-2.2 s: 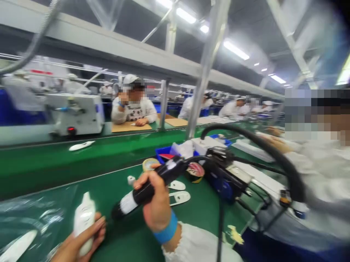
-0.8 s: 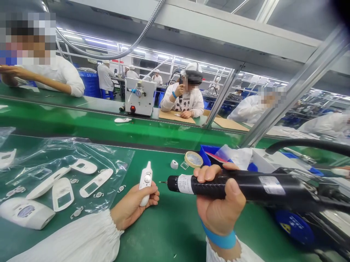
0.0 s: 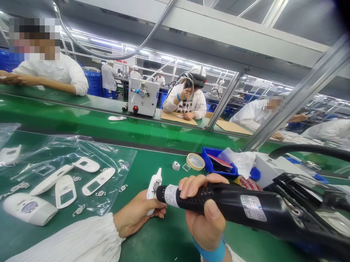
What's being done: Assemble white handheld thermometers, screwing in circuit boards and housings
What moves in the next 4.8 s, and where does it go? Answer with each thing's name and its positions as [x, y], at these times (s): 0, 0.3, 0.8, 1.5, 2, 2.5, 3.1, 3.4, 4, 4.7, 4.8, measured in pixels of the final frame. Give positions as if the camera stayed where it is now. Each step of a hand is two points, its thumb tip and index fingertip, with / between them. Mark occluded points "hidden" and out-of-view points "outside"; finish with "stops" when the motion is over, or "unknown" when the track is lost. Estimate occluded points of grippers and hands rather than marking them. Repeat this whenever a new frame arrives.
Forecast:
black electric screwdriver: [230, 205] [224, 208] [228, 211] outside outside [267, 245] [259, 229] stops
white handheld thermometer: [154, 191] [154, 190] [155, 188] [185, 147] [153, 189] [152, 192] [150, 183] [148, 182] [150, 183] [150, 191] [149, 192]
small white probe cap: [176, 166] [176, 166] [176, 166] [176, 166] [176, 166] [176, 166] [175, 165] [170, 167] [162, 174] [162, 177] [161, 178]
left hand: [167, 204]/[165, 200] [168, 204]/[166, 199] [169, 203]/[167, 198] [202, 156]/[197, 155] [164, 192]/[159, 203] [162, 199]/[160, 193] [157, 191]/[154, 185] [153, 187]/[151, 180] [153, 190]/[153, 179] [154, 183]/[159, 194] [152, 179]/[159, 194]
right hand: [211, 201]/[211, 182] [204, 208]/[208, 191] [209, 212]/[213, 193] unknown

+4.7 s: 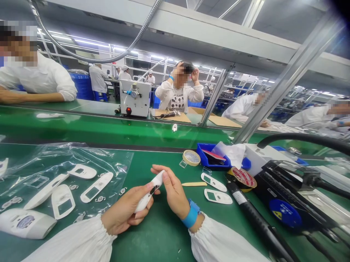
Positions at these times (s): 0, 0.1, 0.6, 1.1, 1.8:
white handheld thermometer: [150, 192] [149, 193] [146, 179] [160, 140] [166, 149]
left hand: [153, 184]/[158, 194] [151, 180]/[159, 194] [142, 173]/[157, 180] [142, 176]/[148, 179] [142, 175]/[150, 178]
right hand: [164, 172]/[155, 169] [164, 169]/[154, 170] [146, 179]/[141, 194] [150, 155]/[152, 153] [171, 146]/[158, 152]

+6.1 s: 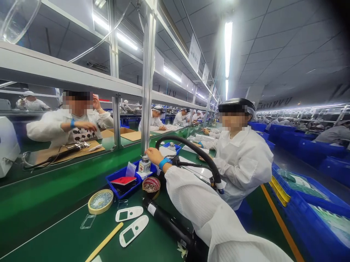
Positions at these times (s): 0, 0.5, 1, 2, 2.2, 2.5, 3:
white wiping cloth: hidden [146, 156] [137, 175] outside outside outside [155, 221]
right hand: [145, 149]/[145, 151] [143, 153]/[144, 152] [133, 179]/[132, 176] outside outside outside [152, 220]/[148, 213]

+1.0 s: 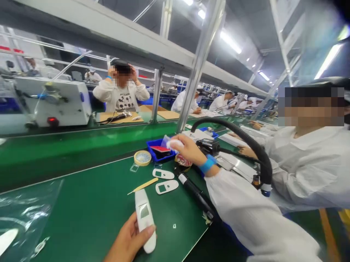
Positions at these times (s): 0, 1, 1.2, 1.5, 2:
white wiping cloth: [175, 144] [156, 202] [159, 221] [153, 219] [189, 184]
left hand: [156, 224]/[154, 214] [156, 233]/[156, 215] [156, 232]/[155, 214] [157, 232]/[155, 213] [156, 229]/[155, 216]
right hand: [171, 147]/[170, 144] [152, 209]/[147, 207] [152, 219]/[147, 217] [150, 219]/[144, 218] [186, 182]/[182, 176]

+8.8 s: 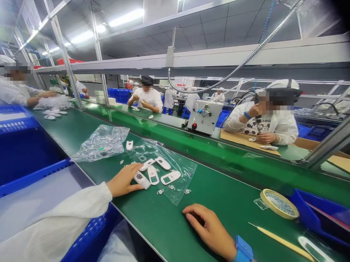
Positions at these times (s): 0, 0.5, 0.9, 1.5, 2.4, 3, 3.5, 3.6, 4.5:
white handheld thermometer: [141, 179] [143, 177] [198, 186] [207, 187] stops
left hand: [142, 188]/[144, 166] [146, 181]/[146, 172] [204, 176]/[213, 183] [208, 175]/[218, 181] [205, 172]/[215, 179] [206, 173]/[214, 179] [212, 179]/[212, 182] [212, 179]/[211, 182] [212, 181]/[209, 183]
right hand: [188, 214]/[182, 216] [190, 214]/[184, 215] [218, 194]/[211, 192] [213, 197]/[211, 200] [220, 191]/[220, 196] [222, 190]/[221, 196] stops

